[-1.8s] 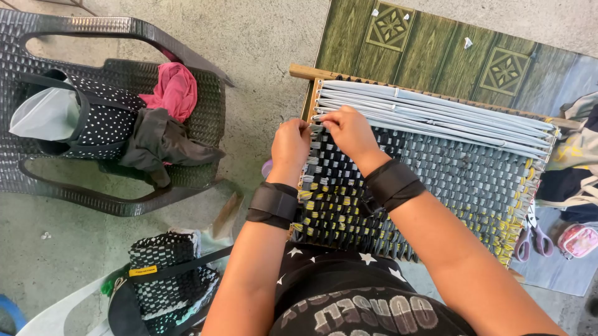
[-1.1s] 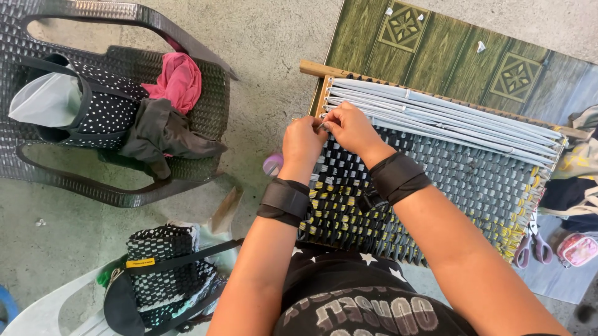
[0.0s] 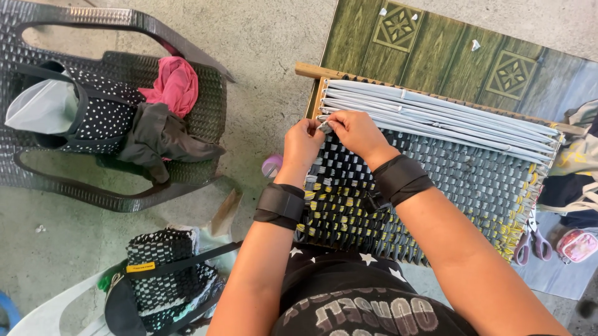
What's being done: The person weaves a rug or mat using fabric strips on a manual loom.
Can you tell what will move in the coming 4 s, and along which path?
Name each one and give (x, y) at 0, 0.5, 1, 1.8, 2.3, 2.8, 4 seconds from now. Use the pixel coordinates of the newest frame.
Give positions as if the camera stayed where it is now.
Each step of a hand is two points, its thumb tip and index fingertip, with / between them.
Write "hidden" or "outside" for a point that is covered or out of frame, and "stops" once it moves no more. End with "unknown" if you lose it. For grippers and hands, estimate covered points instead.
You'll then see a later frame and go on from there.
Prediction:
light blue fabric strip: (324, 126) (323, 126) (316, 124) (338, 124) hidden hidden (326, 127)
left hand: (322, 130)/(319, 128) (322, 128)/(322, 132) (311, 124)/(307, 128) (334, 140)/(341, 128) (385, 163)/(377, 127) (376, 155)/(354, 120) (363, 170)/(354, 138)
right hand: (330, 123)/(328, 121) (326, 122)/(327, 123) (320, 124)/(325, 124) (410, 137)/(400, 126) (454, 176)/(451, 145) (448, 155)/(449, 123) (322, 118)/(328, 116)

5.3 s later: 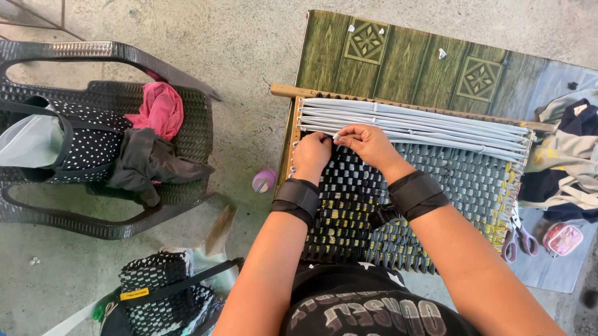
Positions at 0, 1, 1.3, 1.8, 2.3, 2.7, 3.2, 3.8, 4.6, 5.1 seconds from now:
light blue fabric strip: (335, 137) (338, 131) (332, 131) (330, 132) (330, 132) (320, 131) (329, 128) (317, 134) (295, 130) (304, 132)
left hand: (328, 138)/(326, 138) (313, 142)/(312, 141) (318, 137)/(317, 141) (314, 153)/(312, 145) (307, 138)/(306, 135) (316, 137)/(311, 135) (312, 144)/(312, 137) (314, 135)/(311, 130) (292, 133)/(293, 129) (302, 135)/(297, 136)
right hand: (341, 138)/(337, 134) (342, 122)/(341, 121) (334, 125)/(333, 124) (331, 133)/(330, 131) (331, 127)/(331, 122) (324, 133)/(323, 129) (329, 124)/(330, 123) (319, 135)/(322, 131) (306, 130)/(303, 123) (308, 134)/(310, 131)

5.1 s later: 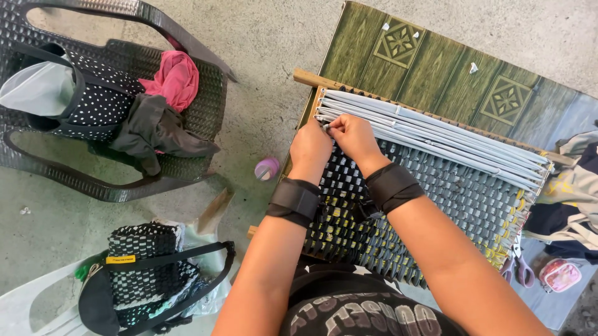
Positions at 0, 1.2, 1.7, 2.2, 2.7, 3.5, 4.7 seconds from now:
left hand: (323, 130)/(318, 130) (305, 125)/(303, 128) (307, 131)/(308, 127) (346, 151)/(351, 129) (356, 153)/(357, 144) (399, 178)/(401, 140) (393, 180)/(391, 148)
right hand: (330, 129)/(332, 127) (325, 129)/(326, 123) (341, 135)/(328, 130) (383, 163)/(375, 138) (374, 162)/(369, 137) (425, 177)/(420, 156) (466, 179)/(460, 159)

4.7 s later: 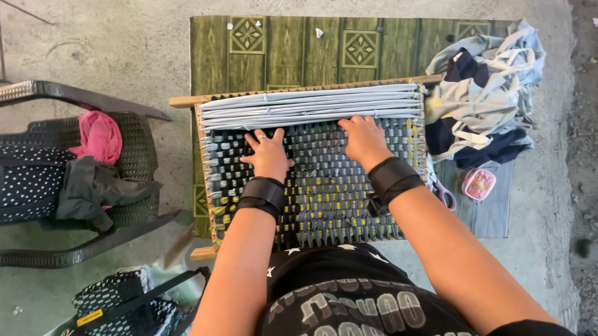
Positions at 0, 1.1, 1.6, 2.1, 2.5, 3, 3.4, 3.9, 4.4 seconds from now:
left hand: (290, 162)/(278, 135) (287, 165)/(274, 132) (250, 145)/(239, 130) (186, 130)/(187, 129) (193, 135)/(194, 139) (186, 129)/(188, 129) (182, 142)/(184, 127) (201, 168)/(203, 160) (207, 165)/(204, 162)
right hand: (352, 141)/(341, 125) (397, 144)/(389, 130) (317, 152)/(311, 139) (229, 133)/(226, 131) (199, 127)/(211, 131) (188, 115)/(198, 119) (201, 150)/(203, 149) (195, 167)/(201, 162) (192, 134)/(199, 131)

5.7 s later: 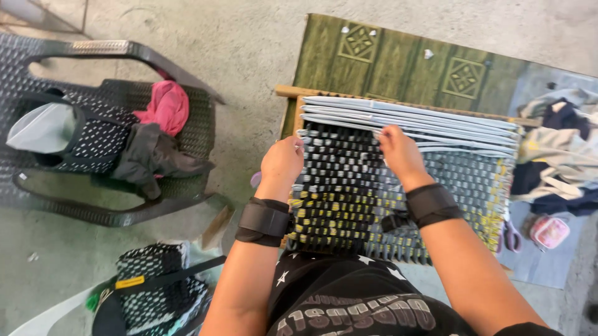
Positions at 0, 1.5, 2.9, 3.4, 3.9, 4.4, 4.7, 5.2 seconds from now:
light blue fabric strip: (425, 147) (516, 165) (496, 153) (521, 153) (399, 149) (402, 147) (405, 144) (428, 164)
left hand: (301, 149)/(299, 145) (480, 160)/(478, 162) (500, 163)/(500, 149) (452, 121)/(451, 122) (288, 134)/(292, 132) (304, 125)/(303, 127) (302, 134)/(307, 129) (382, 188)/(378, 175)
right hand: (380, 136)/(384, 133) (582, 172)/(582, 171) (493, 161)/(491, 158) (525, 180)/(522, 167) (498, 160)/(496, 149) (505, 170)/(503, 160) (504, 161)/(507, 157) (501, 167)/(492, 161)

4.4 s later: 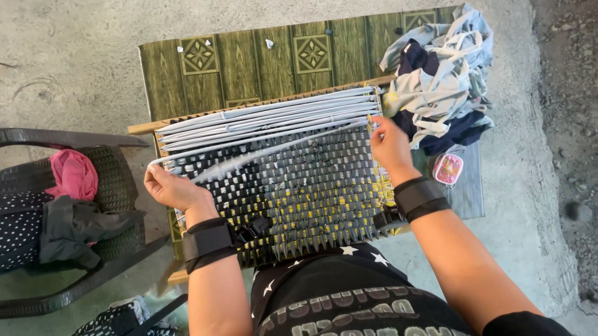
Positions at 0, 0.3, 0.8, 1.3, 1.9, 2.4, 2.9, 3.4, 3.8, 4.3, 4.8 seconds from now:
light blue fabric strip: (257, 151) (266, 145) (312, 152) (318, 148) (316, 145) (317, 146) (317, 141) (318, 139) (317, 135) (318, 135) (332, 164)
left hand: (150, 166)/(155, 166) (162, 171)/(166, 165) (274, 190)/(270, 178) (277, 181)/(271, 176) (278, 178)/(270, 173) (278, 178)/(270, 172) (277, 175)/(270, 169) (278, 174)/(270, 168) (277, 171)/(269, 166) (279, 172)/(270, 165) (293, 207)/(295, 207)
right hand: (370, 136)/(366, 127) (371, 127)/(374, 122) (386, 129)/(378, 125) (391, 151)/(384, 145) (388, 162)/(384, 147) (388, 164)/(385, 158) (387, 175)/(385, 174) (389, 185)/(388, 184) (395, 201)/(395, 196) (400, 204)/(399, 195) (380, 140)/(373, 120)

